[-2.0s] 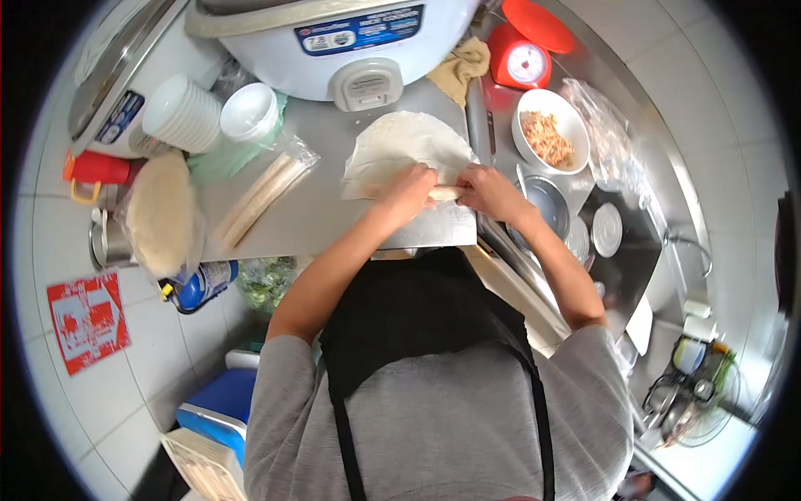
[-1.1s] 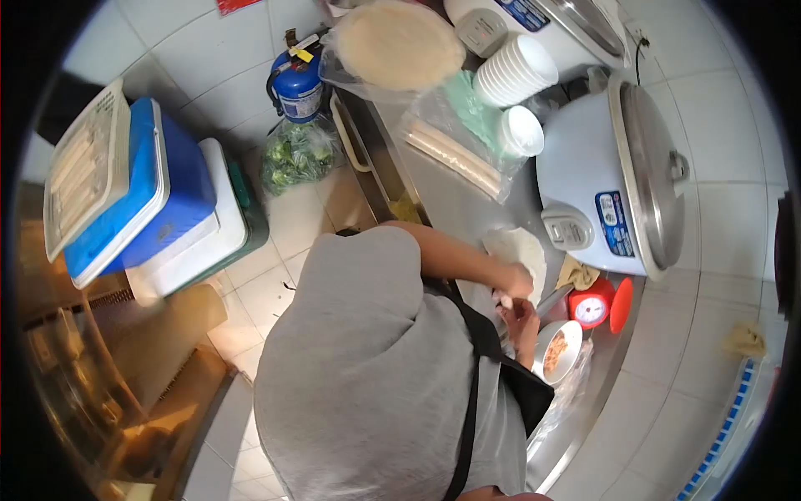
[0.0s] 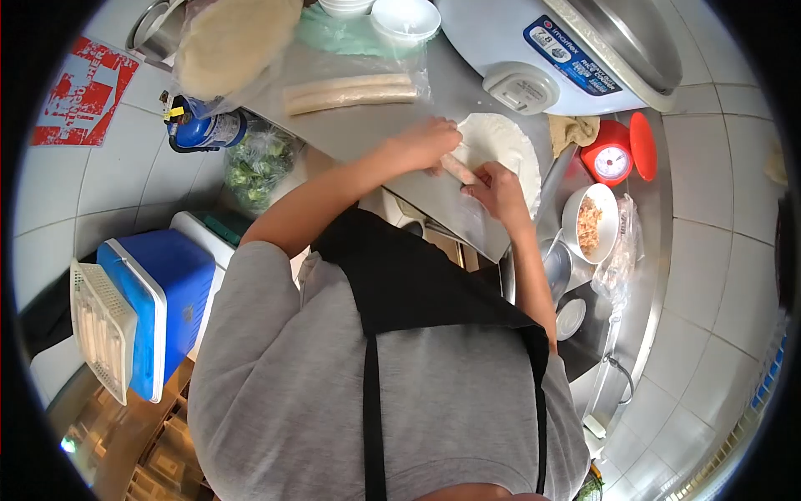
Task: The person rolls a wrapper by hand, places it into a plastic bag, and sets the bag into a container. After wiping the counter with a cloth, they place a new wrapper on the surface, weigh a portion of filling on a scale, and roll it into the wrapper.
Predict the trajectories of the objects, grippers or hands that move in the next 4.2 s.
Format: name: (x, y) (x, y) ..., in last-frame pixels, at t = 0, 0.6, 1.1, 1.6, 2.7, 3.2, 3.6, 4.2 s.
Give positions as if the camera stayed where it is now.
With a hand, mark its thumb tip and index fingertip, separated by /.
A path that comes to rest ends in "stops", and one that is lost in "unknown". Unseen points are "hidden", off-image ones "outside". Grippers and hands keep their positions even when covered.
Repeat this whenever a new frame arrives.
spring roll wrapper with filling: (481, 164) (489, 168) (489, 172) (492, 178) (493, 178) (491, 177) (496, 174) (502, 169)
left hand: (433, 170)/(447, 152) (438, 175)/(451, 161) (437, 173)/(448, 159) (474, 201)/(482, 185) (471, 202)/(480, 186) (450, 182)/(458, 168) (444, 172)/(456, 152) (485, 196)/(504, 183)
right hand: (467, 191)/(478, 181) (454, 183)/(463, 170) (503, 221)/(512, 210) (491, 213)/(502, 203) (505, 221)/(512, 209) (505, 221)/(512, 210) (496, 221)/(507, 206) (502, 207)/(512, 190)

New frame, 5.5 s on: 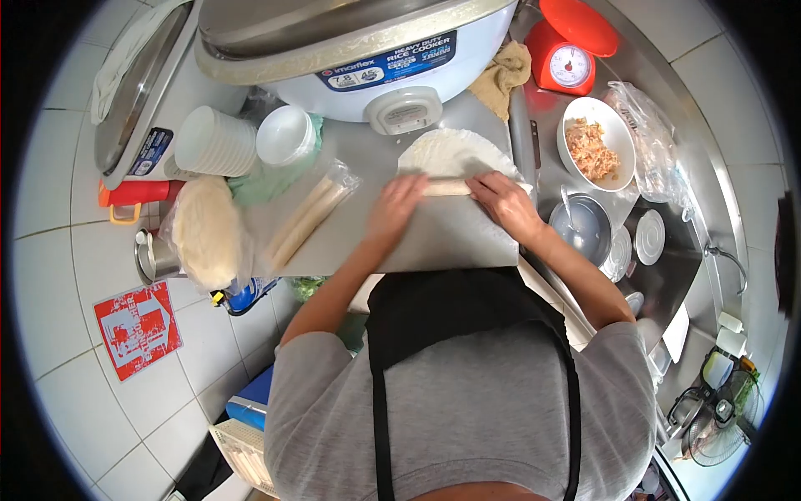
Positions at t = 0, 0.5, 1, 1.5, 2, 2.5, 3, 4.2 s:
left hand: (419, 203)/(424, 176) (449, 201)/(453, 176) (451, 195)/(458, 167) (456, 189)/(463, 166) (456, 191)/(462, 168) (454, 190)/(460, 168) (453, 191)/(461, 167) (427, 191)/(417, 170)
right hand: (480, 197)/(472, 182) (476, 196)/(471, 179) (472, 192)/(470, 174) (510, 202)/(517, 182) (576, 229)/(574, 224) (498, 170)/(475, 146) (545, 185)/(543, 158) (417, 166)/(395, 160)

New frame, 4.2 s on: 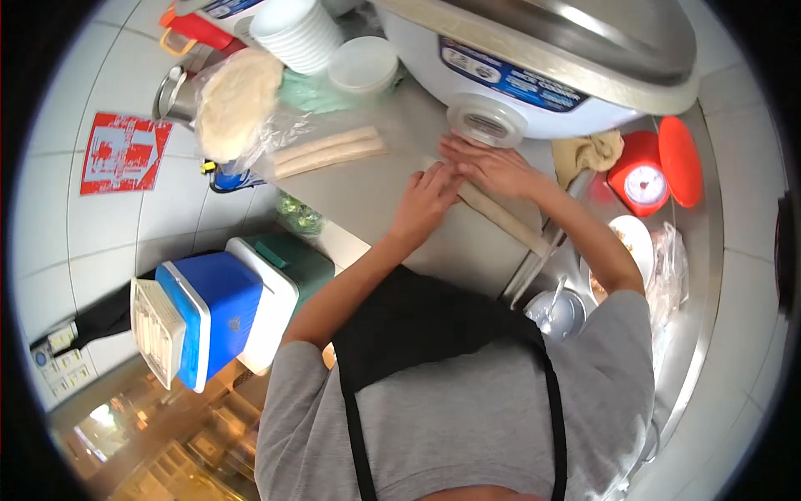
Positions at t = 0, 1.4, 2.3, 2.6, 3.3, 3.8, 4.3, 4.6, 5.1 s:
spring roll wrapper with filling: (482, 203) (503, 188) (525, 171) (513, 178) (456, 226) (455, 223) (464, 224) (467, 247) (426, 275)
left hand: (455, 201)/(460, 177) (497, 209)/(515, 182) (505, 176)/(524, 159) (501, 186)/(518, 170) (424, 219)/(447, 194) (414, 216)/(428, 188) (494, 261)/(507, 243) (493, 283)/(499, 253) (427, 310)/(445, 261)
right hand: (463, 175)/(447, 155) (511, 211)/(520, 189) (521, 183)/(530, 171) (515, 195)/(522, 181) (460, 254)/(465, 222) (437, 256)/(425, 221) (518, 333)/(531, 330) (531, 331)/(534, 326) (442, 304)/(448, 283)

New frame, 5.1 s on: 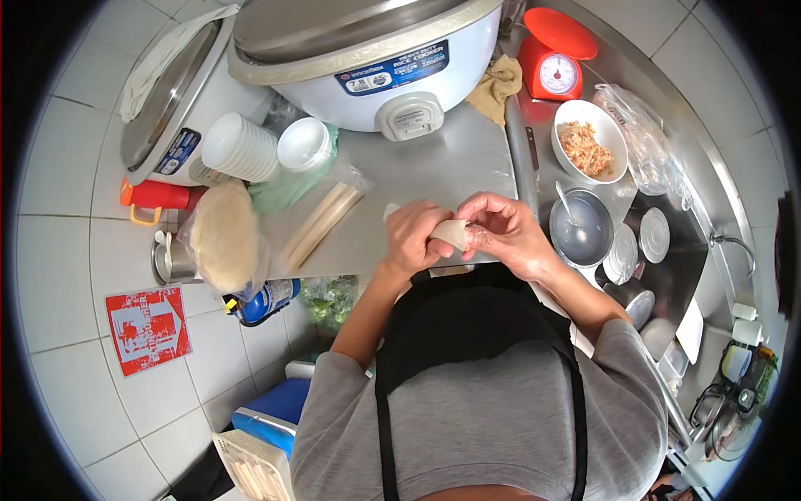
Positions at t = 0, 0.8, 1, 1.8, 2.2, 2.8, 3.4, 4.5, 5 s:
spring roll wrapper with filling: (438, 228) (437, 239) (437, 250) (440, 270) (417, 248) (415, 229) (440, 214) (488, 224) (465, 233)
left hand: (458, 251)/(447, 216) (419, 243)/(446, 241) (419, 248)/(451, 253) (431, 258)/(458, 273) (405, 229)/(441, 236) (389, 212)/(440, 206) (409, 196)/(388, 170) (472, 238)/(492, 215) (455, 253)/(471, 223)
right hand: (463, 235)/(456, 220) (443, 219)/(441, 228) (447, 241)/(438, 240) (468, 267)/(455, 265) (435, 247)/(434, 227) (422, 207)/(421, 195) (465, 223)/(456, 206) (544, 242)/(550, 232) (491, 252)/(481, 228)

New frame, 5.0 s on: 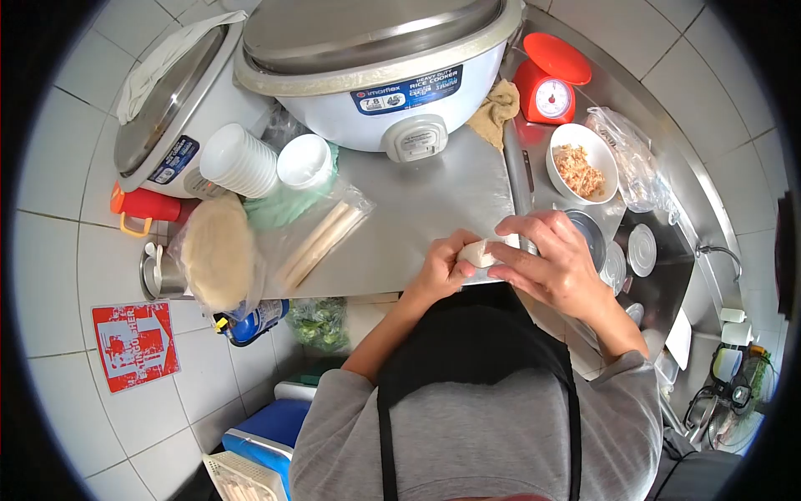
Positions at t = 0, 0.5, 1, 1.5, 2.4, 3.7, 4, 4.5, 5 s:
spring roll wrapper with filling: (478, 254) (475, 258) (449, 252) (458, 261) (463, 271) (440, 236) (417, 231) (437, 232) (446, 239)
left hand: (468, 273)/(478, 244) (467, 284)/(476, 246) (468, 288)/(455, 242) (454, 284)/(462, 253) (451, 282)/(470, 266) (439, 240)/(460, 235) (404, 238)/(431, 217) (380, 214)/(372, 200) (423, 258)/(418, 223)
right hand: (506, 272)/(499, 250) (499, 267)/(502, 248) (473, 255)/(481, 245) (479, 250)/(468, 247) (478, 271)/(463, 269) (458, 248)/(459, 226) (443, 241)/(429, 209) (455, 246)/(460, 226) (459, 250)/(463, 218)

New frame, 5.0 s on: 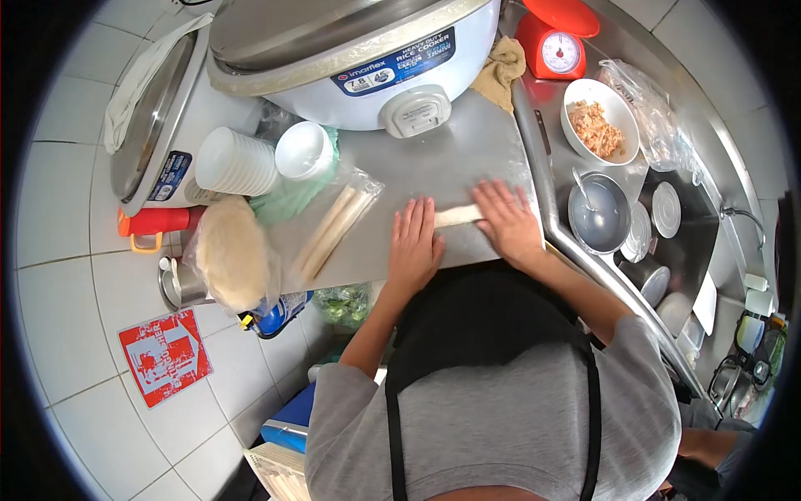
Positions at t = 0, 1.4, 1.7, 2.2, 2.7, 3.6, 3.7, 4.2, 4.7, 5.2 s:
spring roll wrapper with filling: (461, 215) (449, 220) (451, 222) (459, 221) (449, 197) (397, 224) (399, 228) (402, 232) (408, 230) (408, 227)
left hand: (438, 237)/(429, 202) (447, 233)/(441, 213) (444, 234)/(441, 216) (407, 231)/(392, 208) (446, 202)/(434, 174) (371, 252)/(355, 237) (375, 251)/(361, 240) (369, 245)/(357, 236) stops
right hand: (476, 225)/(477, 191) (456, 228)/(451, 214) (456, 229)/(453, 216) (519, 204)/(524, 178) (466, 206)/(456, 174) (436, 212)/(422, 196) (427, 225)/(410, 204) (398, 252)/(362, 237) (400, 247)/(367, 241) (414, 236)/(383, 247)

